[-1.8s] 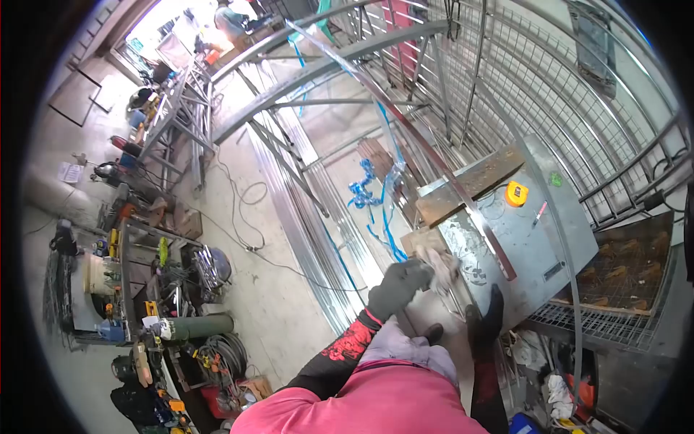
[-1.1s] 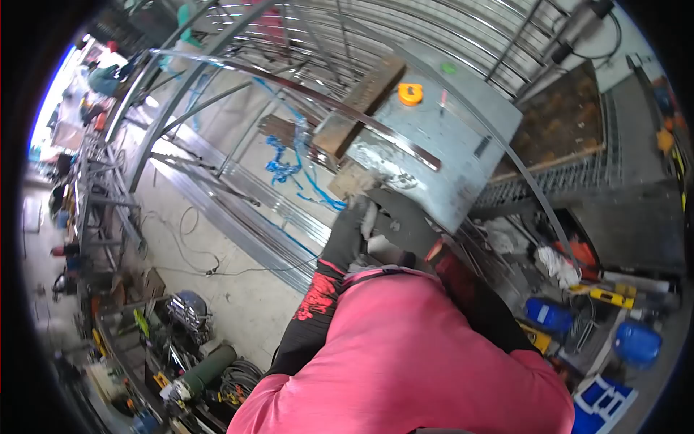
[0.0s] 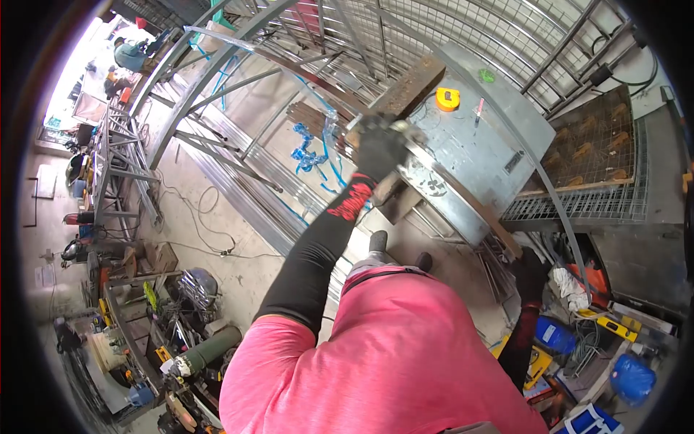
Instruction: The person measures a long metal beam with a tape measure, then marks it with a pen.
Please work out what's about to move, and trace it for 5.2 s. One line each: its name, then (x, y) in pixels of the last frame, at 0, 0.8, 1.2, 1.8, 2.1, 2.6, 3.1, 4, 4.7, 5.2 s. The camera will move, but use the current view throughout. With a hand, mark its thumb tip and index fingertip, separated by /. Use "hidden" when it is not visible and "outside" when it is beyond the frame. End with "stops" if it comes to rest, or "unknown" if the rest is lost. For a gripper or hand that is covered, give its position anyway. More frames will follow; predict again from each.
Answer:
long shiny metal beam: (356, 105) (432, 159) (407, 133) (361, 107) (339, 93) (339, 94) (324, 83) (319, 76) (330, 84) (326, 84)
dirty grey rag: (401, 131) (422, 148) (520, 234) (406, 127) (363, 102) (288, 58) (291, 60) (314, 69) (300, 64) (282, 53)
left hand: (408, 144)/(411, 129) (426, 162)/(431, 146) (518, 257)/(517, 249) (418, 134)/(407, 121) (384, 107)/(370, 96) (295, 59)/(284, 56) (291, 60)/(284, 58) (320, 70)/(314, 62) (300, 64)/(297, 63) (282, 55)/(280, 51)
right hand: (517, 260)/(522, 251) (543, 286)/(544, 276) (542, 286)/(542, 275) (513, 247)/(519, 233) (483, 221)/(486, 213) (478, 218)/(484, 212) (486, 226)/(489, 215) (490, 227)/(491, 217) (491, 230)/(490, 219) (488, 224)/(488, 214)

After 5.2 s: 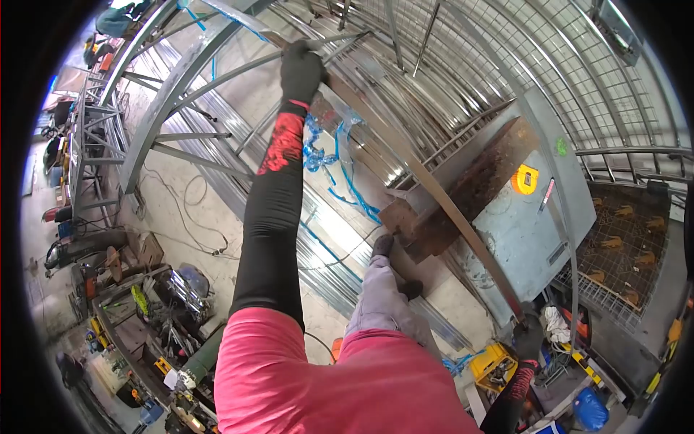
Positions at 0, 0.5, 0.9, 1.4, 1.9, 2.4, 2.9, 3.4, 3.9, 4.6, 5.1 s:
long shiny metal beam: (412, 163) (416, 166) (415, 162) (411, 161) (395, 142) (448, 204) (478, 244) (480, 244) (513, 301) (498, 272) (507, 289)
dirty grey rag: (319, 54) (353, 85) (404, 139) (265, 31) (451, 181) (390, 114) (474, 212) (539, 343) (486, 245) (549, 361) (498, 274)
left hand: (319, 57)/(316, 50) (358, 86)/(356, 73) (403, 141)/(400, 127) (292, 33)/(283, 24) (434, 183)/(429, 166) (402, 131)/(397, 106) (478, 234)/(477, 206) (540, 362)/(549, 360) (476, 263)/(492, 243) (542, 365)/(553, 358) (495, 272)/(503, 256)
right hand: (522, 324)/(525, 315) (522, 324)/(527, 313) (522, 323)/(526, 313) (520, 325)/(524, 312) (524, 323)/(526, 312) (522, 367)/(539, 364) (542, 354)/(551, 349) (538, 353)/(553, 351) (550, 362)/(549, 352) (543, 358)/(549, 350) (548, 354)/(545, 346)

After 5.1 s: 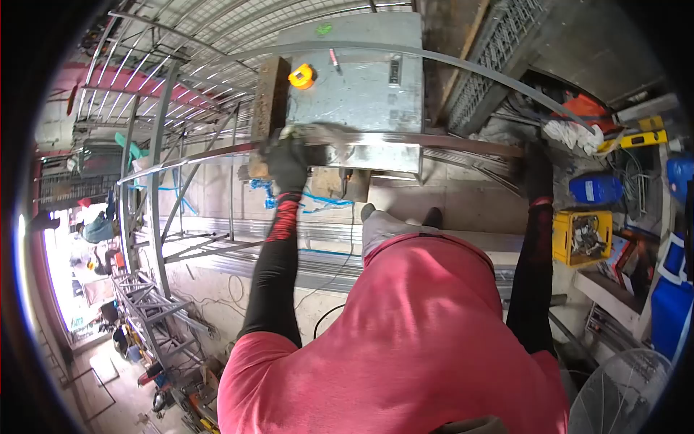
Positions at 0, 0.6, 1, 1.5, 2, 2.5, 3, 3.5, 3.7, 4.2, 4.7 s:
long shiny metal beam: (320, 139) (320, 135) (306, 137) (275, 146) (275, 148) (241, 159) (205, 163) (226, 154) (218, 154) stops
dirty grey rag: (317, 139) (518, 144) (456, 137) (311, 134) (443, 138) (433, 130) (228, 154) (212, 155) (187, 154) (180, 160) (164, 161)
left hand: (306, 142)/(295, 129) (510, 155)/(513, 142) (441, 140)/(437, 128) (327, 142)/(312, 128) (454, 153)/(465, 142) (452, 162)/(447, 119) (244, 161)/(230, 147) (217, 150)/(212, 152) (187, 156)/(184, 156) (179, 156)/(182, 158) (165, 159)/(165, 160)
right hand: (529, 146)/(521, 144) (516, 151)/(520, 145) (528, 136)/(522, 147) (532, 147)/(525, 144) (537, 151)/(543, 138) (470, 163)/(478, 137) (350, 150)/(343, 125) (292, 150)/(289, 137) (293, 150)/(289, 136) (285, 149)/(280, 134) (293, 148)/(292, 142)

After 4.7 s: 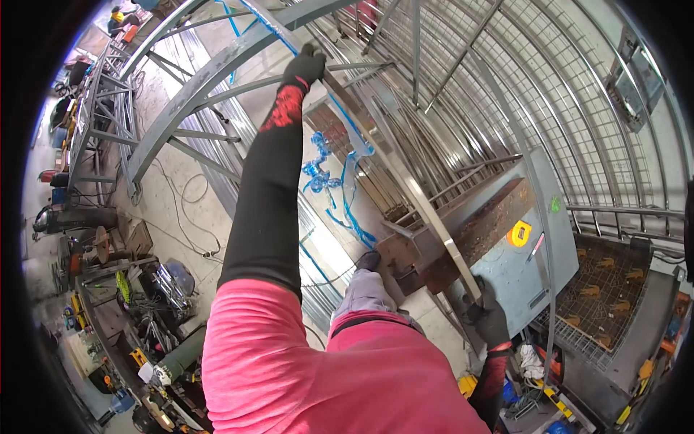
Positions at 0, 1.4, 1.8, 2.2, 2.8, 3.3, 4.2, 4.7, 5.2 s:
long shiny metal beam: (407, 182) (425, 210) (459, 269) (469, 285) (471, 281) (460, 264) (477, 300) (482, 313) (495, 331)
dirty grey rag: (316, 51) (402, 159) (341, 83) (346, 91) (504, 328) (527, 379) (514, 404) (507, 399) (506, 377)
left hand: (323, 55)/(316, 49) (405, 187)/(404, 173) (361, 102)/(361, 95) (371, 103)/(368, 86) (498, 350)/(498, 340) (513, 390)/(516, 388) (502, 413)/(511, 407) (507, 403)/(511, 386) (477, 364)/(484, 359)
right hand: (474, 306)/(475, 295) (487, 319)/(502, 303) (515, 390)/(522, 390) (514, 396)/(520, 400) (528, 389)/(525, 378) (519, 392)/(520, 381) (489, 395)/(498, 389) (500, 398)/(505, 391) (504, 409)/(510, 402)

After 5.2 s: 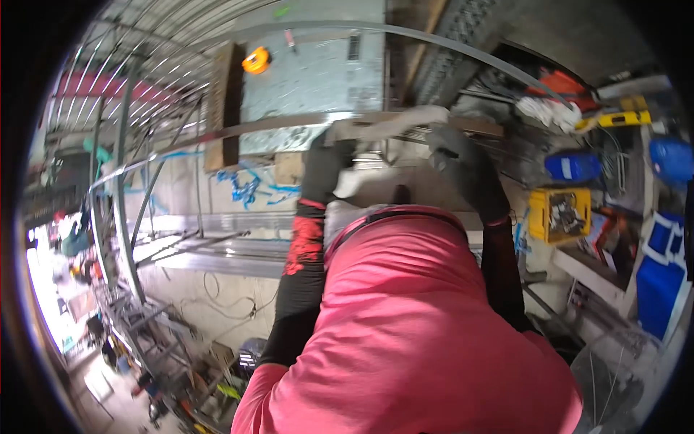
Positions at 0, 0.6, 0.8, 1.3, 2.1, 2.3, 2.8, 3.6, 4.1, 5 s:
long shiny metal beam: (276, 122) (286, 120) (304, 119) (314, 117) (323, 117) (313, 117) (231, 131) (309, 126) (264, 129) (250, 126)
dirty grey rag: (390, 126) (329, 123) (329, 133) (331, 134) (332, 132) (336, 135) (319, 131) (337, 139) (329, 136) (309, 139)
left hand: (349, 158)/(354, 146) (305, 131)/(303, 132) (307, 138)/(307, 134) (301, 140)/(304, 135) (301, 141)/(300, 134) (304, 138)/(305, 135) (309, 133)/(304, 134) (304, 138)/(304, 129) (307, 135)/(304, 131) (294, 153)/(286, 151)
right hand: (442, 158)/(440, 141) (504, 133)/(499, 124) (503, 135)/(500, 124) (506, 138)/(497, 128) (504, 135)/(494, 131) (504, 144)/(499, 134) (499, 140)/(496, 129) (497, 148)/(498, 131) (494, 146)/(496, 129) (495, 129)/(492, 120)

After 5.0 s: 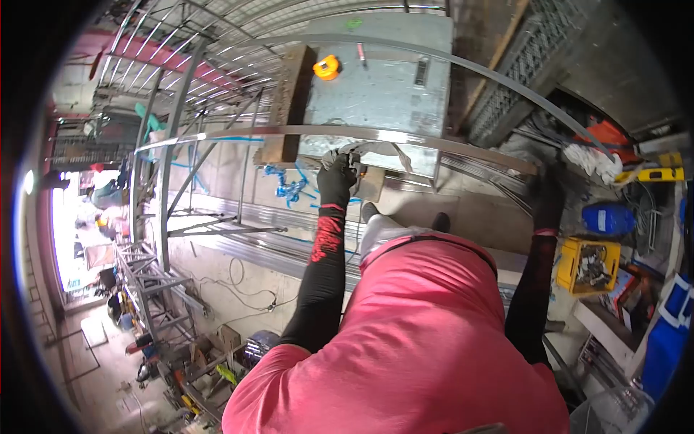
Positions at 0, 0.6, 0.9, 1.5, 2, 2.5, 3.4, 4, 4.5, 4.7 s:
long shiny metal beam: (323, 130) (302, 122) stops
dirty grey rag: (367, 153) (355, 84) (376, 103) stops
yellow-orange tape measure: (326, 68) (326, 68) (328, 68) (321, 100) (314, 131) (329, 179) (241, 151) (211, 149) (222, 143) (219, 149)
left hand: (351, 163)/(344, 160) (351, 89)/(337, 80) (331, 82)/(319, 67) (344, 63)/(344, 53) (288, 119)/(304, 102) (302, 197)/(332, 149) (251, 151)/(254, 149) (219, 153)/(219, 152) (226, 148)/(224, 145) (230, 145)/(237, 138)
right hand: (541, 173)/(539, 164) (538, 201)/(529, 196) (496, 263)/(497, 252) (451, 290)/(459, 279) (393, 228)/(397, 218) (312, 182)/(322, 173) (575, 185)/(572, 181) (554, 171)/(553, 167) (552, 173)/(553, 165) (558, 193)/(558, 174)

